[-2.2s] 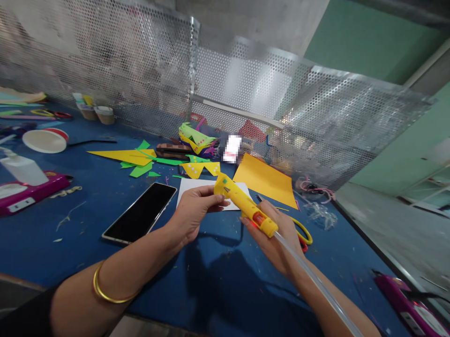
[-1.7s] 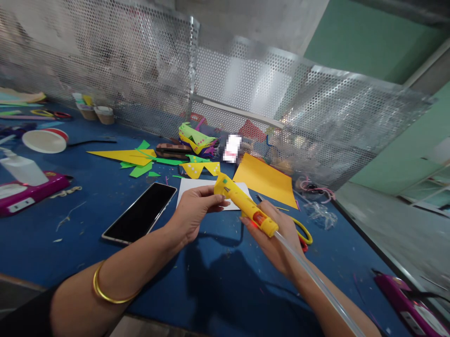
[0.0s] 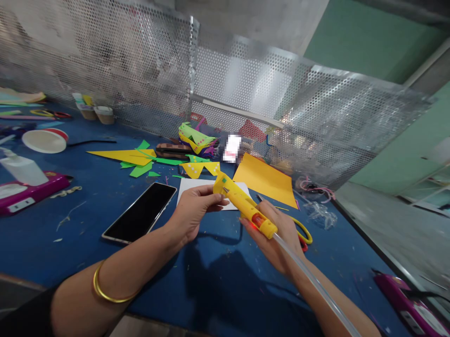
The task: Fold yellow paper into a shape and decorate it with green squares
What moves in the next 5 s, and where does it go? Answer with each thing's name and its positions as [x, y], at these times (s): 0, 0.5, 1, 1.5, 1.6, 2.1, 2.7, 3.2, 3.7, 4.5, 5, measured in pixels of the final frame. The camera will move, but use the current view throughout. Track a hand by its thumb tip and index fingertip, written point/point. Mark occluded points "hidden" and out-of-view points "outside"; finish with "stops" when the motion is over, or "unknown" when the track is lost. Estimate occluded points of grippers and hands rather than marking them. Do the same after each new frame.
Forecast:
yellow hot glue gun: [249, 211] [250, 210] [297, 187] [326, 201] [326, 203] [326, 207] [330, 214] stops
yellow folded paper glasses with green squares: [226, 184] [226, 185] [238, 193] [232, 181] [232, 182] [224, 171] [207, 158] [212, 163] [210, 164] [213, 167] [215, 166]
left hand: [230, 196]/[228, 191] [230, 196]/[228, 191] [226, 195]/[224, 190] [215, 183]/[210, 178] [215, 183]/[211, 178] [207, 177]/[204, 172] [191, 165]/[186, 162] [195, 171]/[193, 166] [193, 170]/[189, 165] [196, 172]/[192, 168] [197, 172]/[194, 167]
right hand: [244, 217]/[256, 225] [245, 216]/[257, 225] [281, 191]/[277, 201] [320, 204]/[324, 207] [323, 207]/[326, 209] [330, 203]/[334, 202] [219, 186]/[218, 188] [215, 185]/[215, 186] [218, 180]/[220, 178] [215, 186]/[214, 184] [238, 170]/[237, 170]

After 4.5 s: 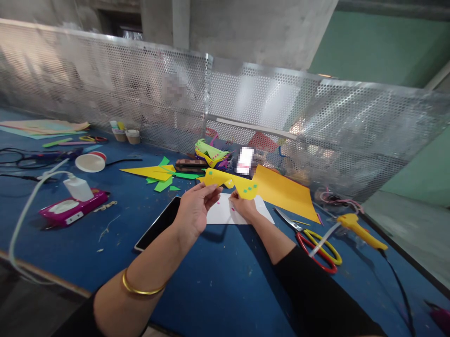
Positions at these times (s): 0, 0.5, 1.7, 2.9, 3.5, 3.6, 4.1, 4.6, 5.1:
yellow folded paper glasses with green squares: [231, 181] [233, 180] [266, 214] [264, 217] [264, 218] [263, 218] [260, 215] [262, 216] [266, 217]
left hand: [216, 186]/[213, 182] [217, 186]/[215, 181] [255, 216]/[246, 212] [259, 225]/[260, 223] [259, 227]/[258, 228] [260, 227]/[258, 228] [259, 225]/[256, 226] [259, 225]/[257, 226] [262, 216]/[250, 216]
right hand: [231, 198]/[230, 196] [254, 183]/[253, 182] [271, 216]/[268, 215] [266, 222]/[264, 221] [266, 223]/[264, 222] [266, 223]/[264, 221] [267, 222]/[261, 222] [261, 222]/[262, 227] [267, 221]/[270, 227]

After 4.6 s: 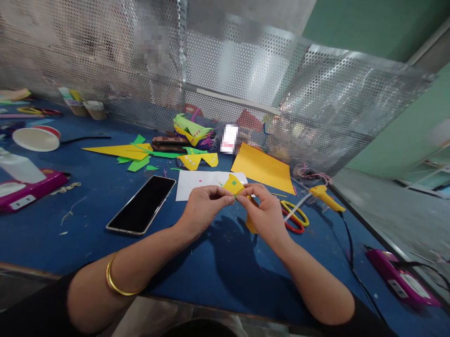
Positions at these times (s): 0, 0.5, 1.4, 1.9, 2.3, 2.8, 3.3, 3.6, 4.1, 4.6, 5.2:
yellow folded paper glasses with green squares: [240, 190] [243, 190] [241, 189] [241, 191] [240, 191] [244, 199] stops
left hand: [236, 198]/[234, 199] [238, 190]/[228, 191] [241, 194]/[236, 195] [241, 195]/[237, 195] [241, 194]/[237, 195] [241, 195]/[236, 197] [244, 197]/[236, 199] [245, 199]/[236, 201] [242, 191]/[235, 200] [243, 200]/[233, 202] [240, 197]/[234, 200]
right hand: [239, 196]/[239, 200] [243, 194]/[246, 199] [242, 193]/[243, 197] [243, 193]/[244, 197] [243, 193]/[246, 193] [245, 192]/[247, 189] [245, 194]/[247, 190] stops

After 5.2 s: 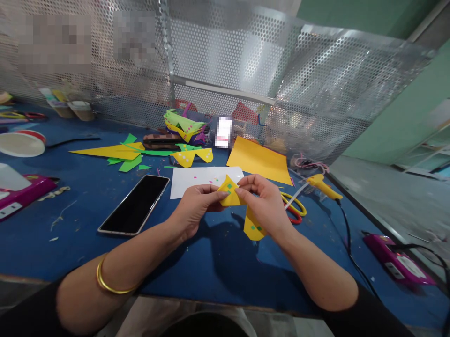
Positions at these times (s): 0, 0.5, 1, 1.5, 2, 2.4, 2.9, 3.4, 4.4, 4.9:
yellow folded paper glasses with green squares: [236, 195] [236, 195] [237, 196] [240, 192] [238, 169] [229, 162] [231, 165] [233, 169] [241, 166] [231, 216]
small green paper square: [229, 191] [229, 191] [229, 191] [234, 189] [214, 168] [205, 162] [208, 169] [210, 171] [222, 171] [236, 246]
left hand: [233, 191]/[227, 195] [233, 193]/[227, 197] [234, 191]/[228, 196] [235, 195]/[231, 199] [217, 177]/[216, 176] [209, 171]/[208, 170] [215, 176]/[214, 175] [218, 178]/[217, 178] [210, 169]/[213, 176] [232, 188]/[231, 188]
right hand: [236, 189]/[239, 186] [236, 190]/[238, 187] [237, 190]/[239, 187] [241, 185]/[244, 183] [273, 162]/[273, 160] [249, 171]/[246, 173] [248, 173]/[247, 172] [254, 170]/[261, 168] [265, 166]/[269, 166] [241, 182]/[242, 176]

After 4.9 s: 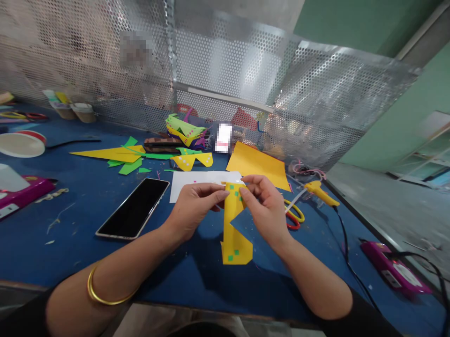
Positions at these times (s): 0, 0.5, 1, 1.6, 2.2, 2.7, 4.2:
yellow folded paper glasses with green squares: [232, 221] [234, 224] [236, 225] [237, 223] [227, 222] [224, 225] [252, 185]
small green paper square: [236, 252] [241, 253] [244, 252] [243, 249] [232, 251] [228, 255] [237, 205]
left hand: [234, 193]/[232, 193] [234, 198]/[236, 198] [236, 202]/[238, 197] [237, 203]/[237, 195] [229, 187]/[227, 194] [230, 188]/[227, 196] [228, 184]/[223, 193]
right hand: [242, 188]/[242, 182] [239, 190]/[236, 190] [242, 190]/[239, 191] [242, 190]/[239, 194] [237, 190]/[242, 181] [230, 197]/[235, 187] [280, 167]/[285, 166]

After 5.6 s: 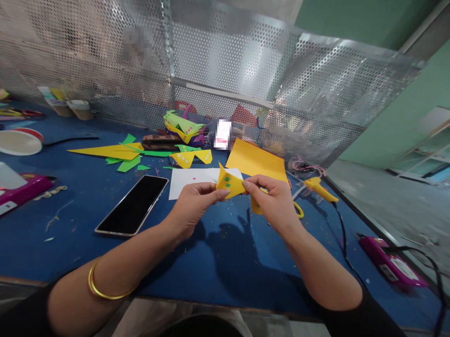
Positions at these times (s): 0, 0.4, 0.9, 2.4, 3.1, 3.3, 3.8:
yellow hot glue gun: [319, 189] [319, 189] [319, 189] [314, 185] [326, 160] [305, 156] [254, 196]
yellow folded paper glasses with green squares: [241, 186] [239, 192] [239, 194] [239, 186] [236, 180] [234, 177] [224, 173]
small green paper square: [227, 184] [232, 192] [231, 193] [217, 178] [215, 174] stops
left hand: [232, 189]/[228, 193] [237, 197]/[233, 203] [236, 199]/[232, 205] [226, 187]/[224, 191] [224, 184]/[223, 187] [223, 184]/[221, 187] [219, 182]/[220, 183]
right hand: [245, 182]/[243, 192] [232, 192]/[236, 181] [233, 193]/[236, 184] [316, 193]/[316, 193] [313, 163]/[309, 166] [290, 163]/[284, 165] [243, 201]/[246, 205]

